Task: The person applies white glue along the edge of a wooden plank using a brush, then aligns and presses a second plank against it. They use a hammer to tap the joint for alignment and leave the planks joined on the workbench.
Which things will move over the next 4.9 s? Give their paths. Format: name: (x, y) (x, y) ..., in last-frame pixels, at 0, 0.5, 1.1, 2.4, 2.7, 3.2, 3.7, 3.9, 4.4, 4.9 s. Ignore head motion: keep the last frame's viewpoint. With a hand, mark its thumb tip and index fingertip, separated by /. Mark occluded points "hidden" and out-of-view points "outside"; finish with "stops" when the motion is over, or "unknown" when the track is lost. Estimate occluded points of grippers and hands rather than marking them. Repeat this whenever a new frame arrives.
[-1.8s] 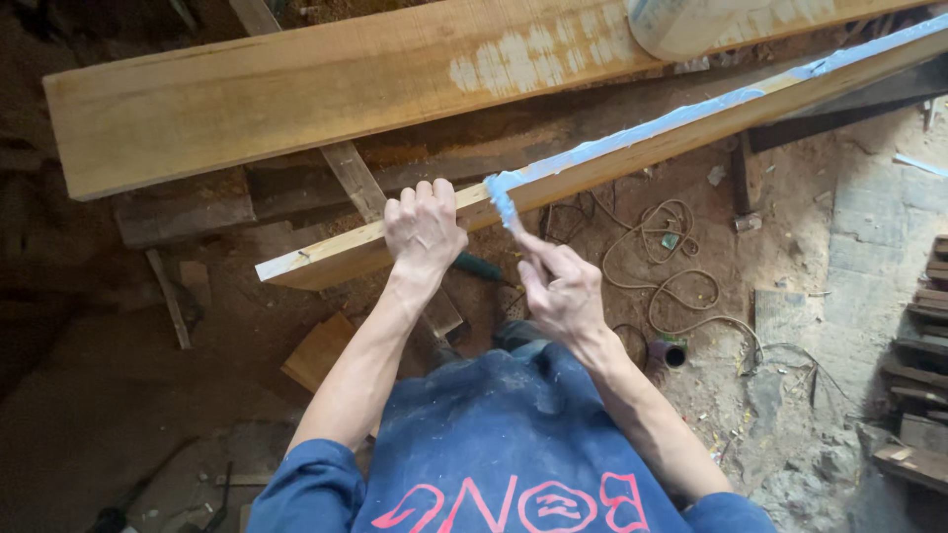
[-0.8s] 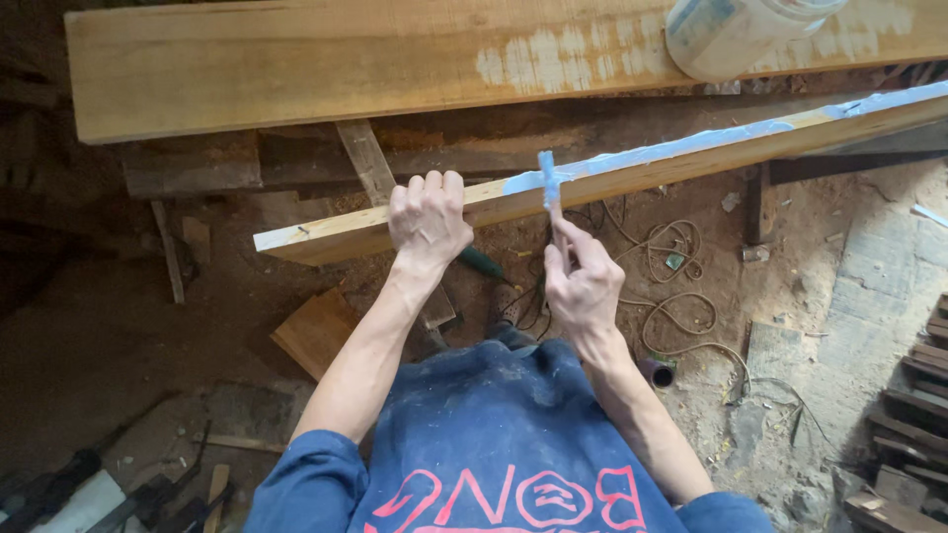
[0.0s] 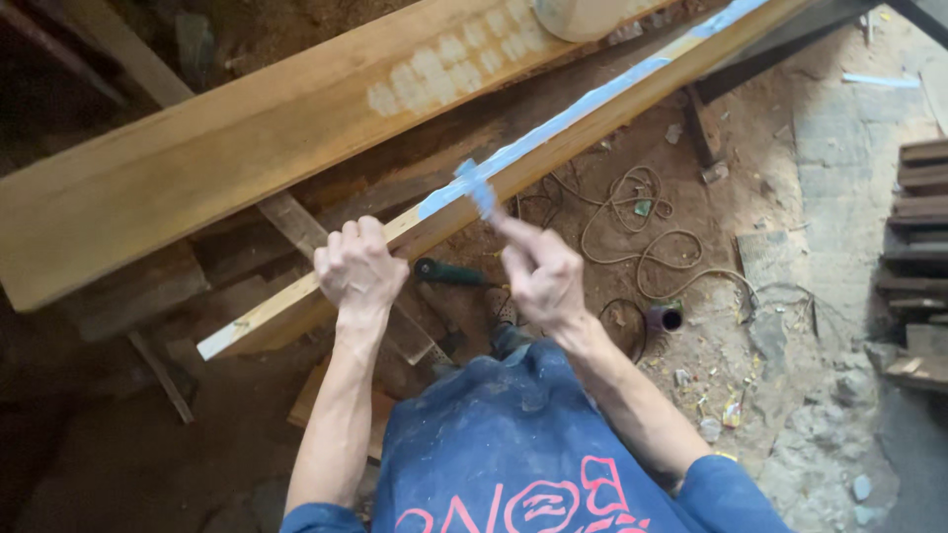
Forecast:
wooden plank with glued edge: (563, 142) (558, 164) (554, 151) (563, 152) (563, 153) (560, 151) (557, 151) (560, 151) (567, 133) (548, 154)
glue brush: (486, 200) (579, 94) (596, 68) (533, 170) (653, 74) (561, 98) (650, 101) (612, 111) (474, 192) (454, 212)
left hand: (384, 246)/(372, 241) (376, 247)/(377, 244) (385, 240)/(373, 235) (392, 242)/(379, 243) (378, 244)/(380, 240) (385, 239)/(376, 241) (395, 241)/(379, 234) (391, 244)/(376, 236) (370, 240)/(373, 234) (372, 250)/(354, 229)
right hand: (513, 246)/(506, 215) (624, 88)/(601, 89) (624, 108)/(616, 84) (580, 211)/(559, 188) (684, 50)/(690, 55) (603, 112)/(592, 109) (665, 149)/(660, 128) (637, 161)/(631, 140) (519, 225)/(509, 204) (487, 257)/(474, 233)

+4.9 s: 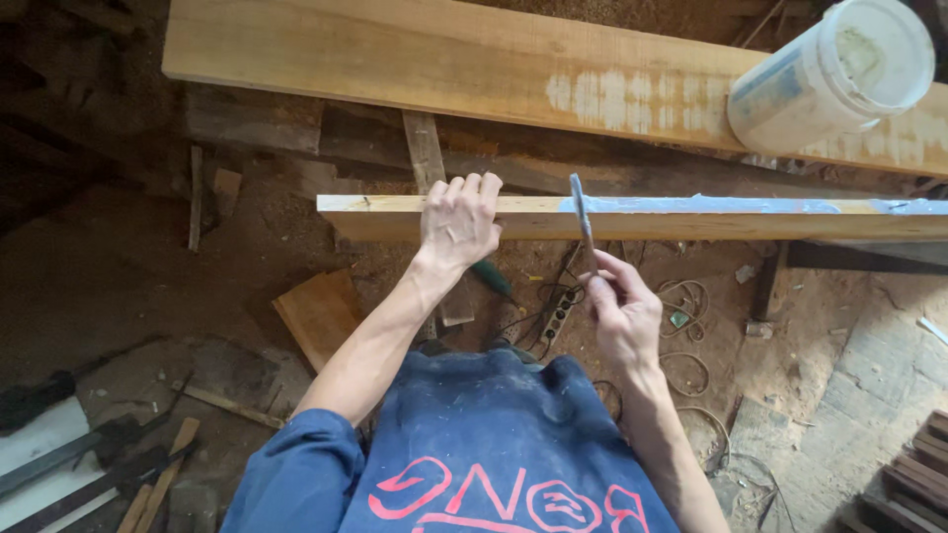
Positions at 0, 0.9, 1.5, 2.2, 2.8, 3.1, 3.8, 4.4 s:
wooden plank with glued edge: (704, 221) (719, 201) (679, 215) (653, 192) (668, 181) (659, 189) (657, 179) (688, 200)
glue brush: (585, 225) (682, 144) (768, 0) outside (517, 8) (522, 16) (506, 7) (653, 10)
white plastic glue bucket: (827, 81) (827, 81) (807, 71) outside (533, 9) stops
left hand: (490, 219)/(490, 193) (440, 211)/(436, 185) (396, 205)/(401, 187) (414, 200)/(407, 176) (413, 192)/(410, 167) (409, 202)/(414, 178) (425, 204)/(410, 177) (388, 219)/(376, 197)
right hand: (593, 280)/(591, 253) (666, 207)/(677, 183) (821, 83)/(830, 77) outside outside outside (505, 7)/(523, 3) (675, 47)/(665, 46)

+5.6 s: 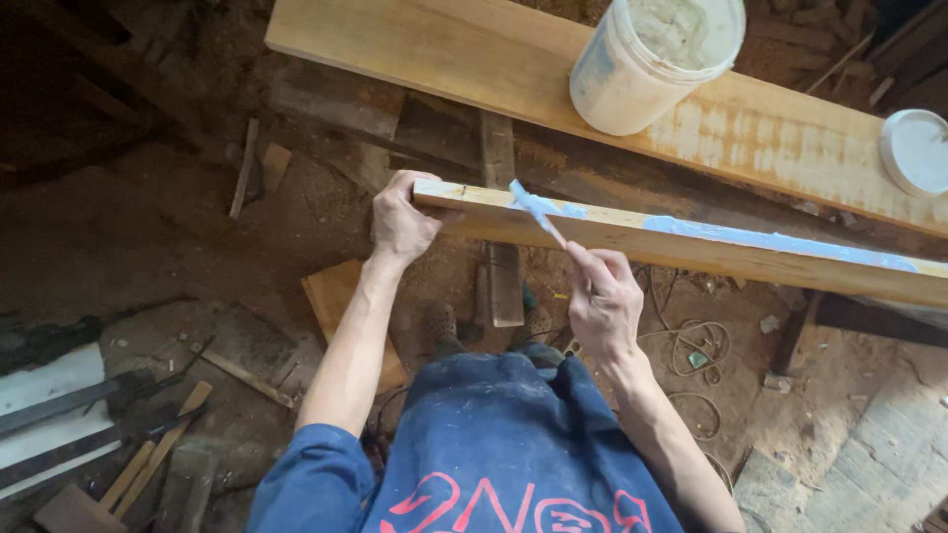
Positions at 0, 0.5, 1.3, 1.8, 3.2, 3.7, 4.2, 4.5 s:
wooden plank with glued edge: (755, 256) (744, 252) (730, 260) (726, 252) (729, 255) (750, 252) stops
glue brush: (545, 221) (502, 236) (459, 221) (468, 220) (494, 221) (523, 184) (492, 214) (550, 244)
right hand: (569, 266)/(565, 247) (537, 276)/(534, 255) (478, 280)/(473, 256) (489, 275)/(489, 251) (517, 275)/(511, 244) (535, 245)/(526, 205) (506, 283)/(503, 248) (558, 299)/(560, 266)

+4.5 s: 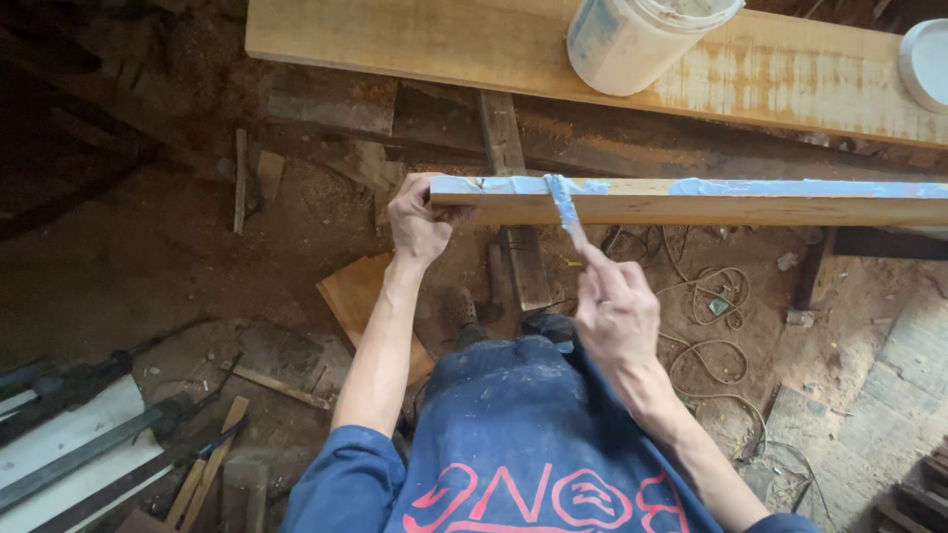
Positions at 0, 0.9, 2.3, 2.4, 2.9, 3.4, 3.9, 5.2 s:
wooden plank with glued edge: (785, 204) (810, 193) (772, 206) (772, 199) (805, 191) (794, 195) (805, 195) (802, 202)
glue brush: (570, 221) (594, 194) (489, 228) (519, 235) (602, 222) (615, 178) (603, 213) (596, 159)
right hand: (584, 276)/(583, 243) (602, 256)/(601, 226) (517, 282)/(503, 242) (546, 276)/(538, 239) (614, 279)/(619, 245) (607, 241)/(623, 199) (604, 265)/(617, 220) (629, 157)/(629, 155)

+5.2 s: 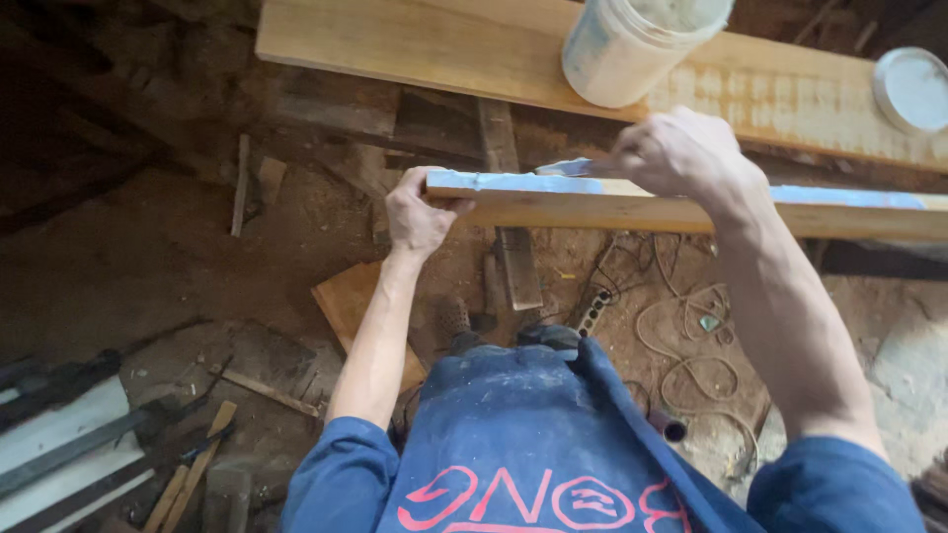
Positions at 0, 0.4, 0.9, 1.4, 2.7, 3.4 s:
wooden plank with glued edge: (785, 212) (769, 210) (804, 212) (792, 223) (764, 226) (759, 235)
glue brush: (585, 166) (506, 145) (617, 217) (749, 273) (781, 274) (765, 306)
left hand: (472, 200)/(449, 175) (465, 200)/(445, 176) (467, 217)/(447, 188) (474, 207)/(464, 189) (482, 200)/(444, 183) (470, 196)/(440, 194)
right hand: (617, 164)/(617, 163) (556, 155)/(542, 150) (619, 273)/(624, 245) (716, 273)/(700, 283) (791, 256)/(770, 229) (764, 277)/(754, 253)

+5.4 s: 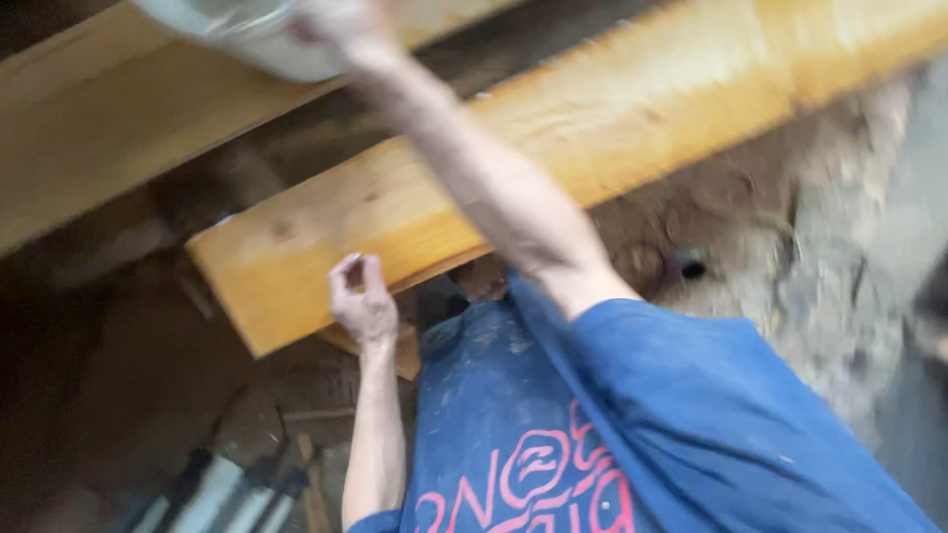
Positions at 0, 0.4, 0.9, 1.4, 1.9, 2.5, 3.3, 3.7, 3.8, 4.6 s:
white plastic glue bucket: (252, 27) outside outside (917, 252) (861, 152) (907, 166) stops
left hand: (368, 261)/(358, 259) (464, 270)/(450, 264) (625, 279)/(616, 269) (709, 238)/(697, 232) (699, 213)/(688, 209) (668, 214)/(657, 213) (675, 186)/(667, 187) (663, 192)/(651, 191) (658, 186)/(646, 186) (644, 182)/(636, 184)
right hand: outside (638, 167)/(623, 168) (791, 363)/(783, 357) (727, 301)/(720, 302) (683, 210)/(677, 212) (670, 218)/(671, 216) (657, 280)/(654, 285) (688, 302)/(690, 304) (699, 289)/(704, 289) (666, 237)/(667, 233)

